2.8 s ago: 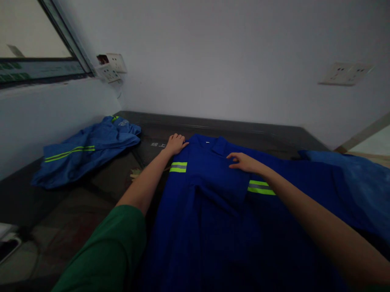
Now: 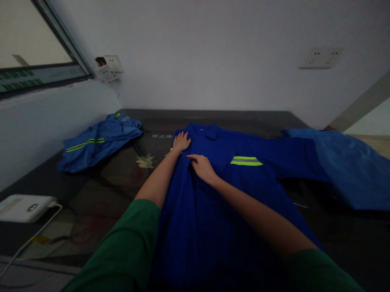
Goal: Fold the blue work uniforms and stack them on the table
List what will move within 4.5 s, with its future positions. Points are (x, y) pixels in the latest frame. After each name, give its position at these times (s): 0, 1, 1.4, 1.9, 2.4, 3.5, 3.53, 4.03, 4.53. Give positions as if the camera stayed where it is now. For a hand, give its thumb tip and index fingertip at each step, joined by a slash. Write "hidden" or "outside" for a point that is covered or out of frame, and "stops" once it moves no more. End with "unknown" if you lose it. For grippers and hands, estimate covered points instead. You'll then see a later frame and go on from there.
royal blue work shirt with reflective stripes: (216, 195) (218, 195) (217, 195) (217, 201) (219, 204) (220, 210) (219, 209) (218, 209) (218, 200)
left hand: (190, 139)/(187, 133) (193, 165)/(193, 167) (193, 164)/(193, 166) (193, 165)/(193, 168) (194, 166)/(194, 167) (194, 167)/(194, 169) (194, 167)/(194, 169) (196, 168)/(197, 170) (195, 168)/(199, 160)
right hand: (193, 162)/(186, 157) (199, 179)/(198, 176) (185, 208)/(193, 203) (186, 221)/(189, 213) outside/(187, 280) outside outside (207, 209)/(204, 207) (203, 182)/(200, 183)

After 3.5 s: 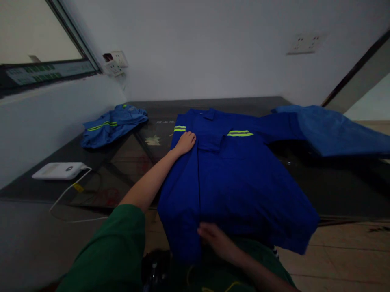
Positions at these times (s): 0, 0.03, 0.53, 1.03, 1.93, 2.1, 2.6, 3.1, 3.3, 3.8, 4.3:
left hand: (196, 139)/(196, 141) (195, 138)/(196, 141) (197, 138)/(198, 140) (196, 140)/(199, 133) (186, 133)/(191, 132) (185, 133)/(189, 129) (182, 133)/(188, 130) (187, 134)/(188, 129) (188, 133)/(189, 127) (196, 137)/(195, 129) (196, 137)/(196, 130)
right hand: (194, 230)/(194, 243) (195, 228)/(194, 240) (206, 156)/(204, 157) (203, 146)/(201, 149) (193, 139)/(195, 143) (188, 137)/(192, 136) (185, 136)/(188, 137) (193, 143)/(194, 138) (196, 141)/(197, 138) (198, 149)/(193, 147) (202, 164)/(194, 156)

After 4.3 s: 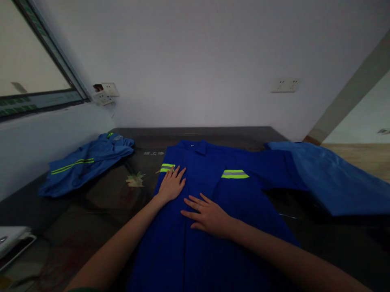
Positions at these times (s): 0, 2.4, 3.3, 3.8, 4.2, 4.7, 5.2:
royal blue work shirt with reflective stripes: (207, 211) (283, 265) (194, 237) (188, 243) (188, 228) (190, 224) (202, 219)
right hand: (190, 227)/(181, 212) outside unknown

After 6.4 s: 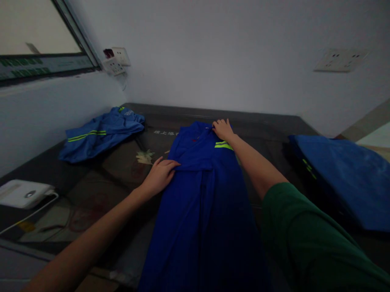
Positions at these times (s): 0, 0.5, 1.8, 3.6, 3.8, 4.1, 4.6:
royal blue work shirt with reflective stripes: (200, 187) (203, 192) (204, 193) (202, 196) (204, 196) (205, 190) (212, 182)
left hand: (172, 169)/(181, 164) (194, 170)/(202, 160) (200, 195)/(202, 184) unknown
right hand: (213, 126)/(212, 124) (216, 172)/(209, 176) (204, 166)/(203, 166) (203, 177)/(200, 179) (204, 177)/(201, 175) (231, 162)/(227, 159) (248, 203)/(244, 181)

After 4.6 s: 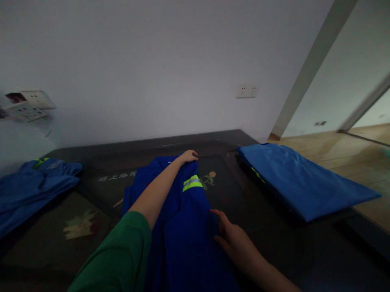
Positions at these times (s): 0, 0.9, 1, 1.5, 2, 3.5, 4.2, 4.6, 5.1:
royal blue work shirt with reflective stripes: (177, 227) (174, 226) (171, 227) (173, 229) (175, 231) (167, 260) (169, 251) (170, 249) (170, 243)
left hand: (198, 160)/(197, 156) (188, 153)/(190, 149) (178, 160)/(180, 156) (170, 204)/(173, 187) (174, 205)/(173, 183) outside outside (174, 261)/(179, 231) (176, 220)/(175, 219)
right hand: (217, 241)/(209, 213) (197, 201)/(191, 194) (188, 195)/(186, 186) (191, 162)/(190, 162) (195, 161)/(195, 161) (167, 222)/(169, 221) (167, 227)/(168, 222) (173, 216)/(165, 204) (180, 199)/(182, 199)

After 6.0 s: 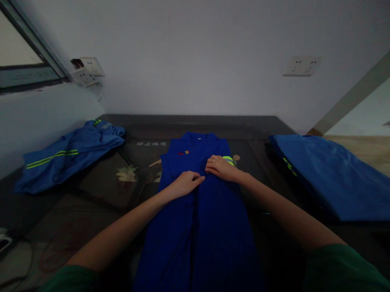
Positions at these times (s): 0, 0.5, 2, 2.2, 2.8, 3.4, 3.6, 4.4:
left hand: (205, 180)/(202, 185) (189, 203)/(196, 194) (189, 206)/(191, 206) (189, 216)/(196, 203) (203, 199)/(209, 184) (202, 205)/(211, 187) (201, 204)/(212, 187) (194, 200)/(211, 186)
right hand: (204, 171)/(207, 174) (201, 183)/(201, 183) (199, 183)/(199, 182) (199, 183)/(199, 182) (213, 164)/(210, 156) (212, 153)/(214, 145) (213, 150)/(214, 143) (218, 140)/(220, 141)

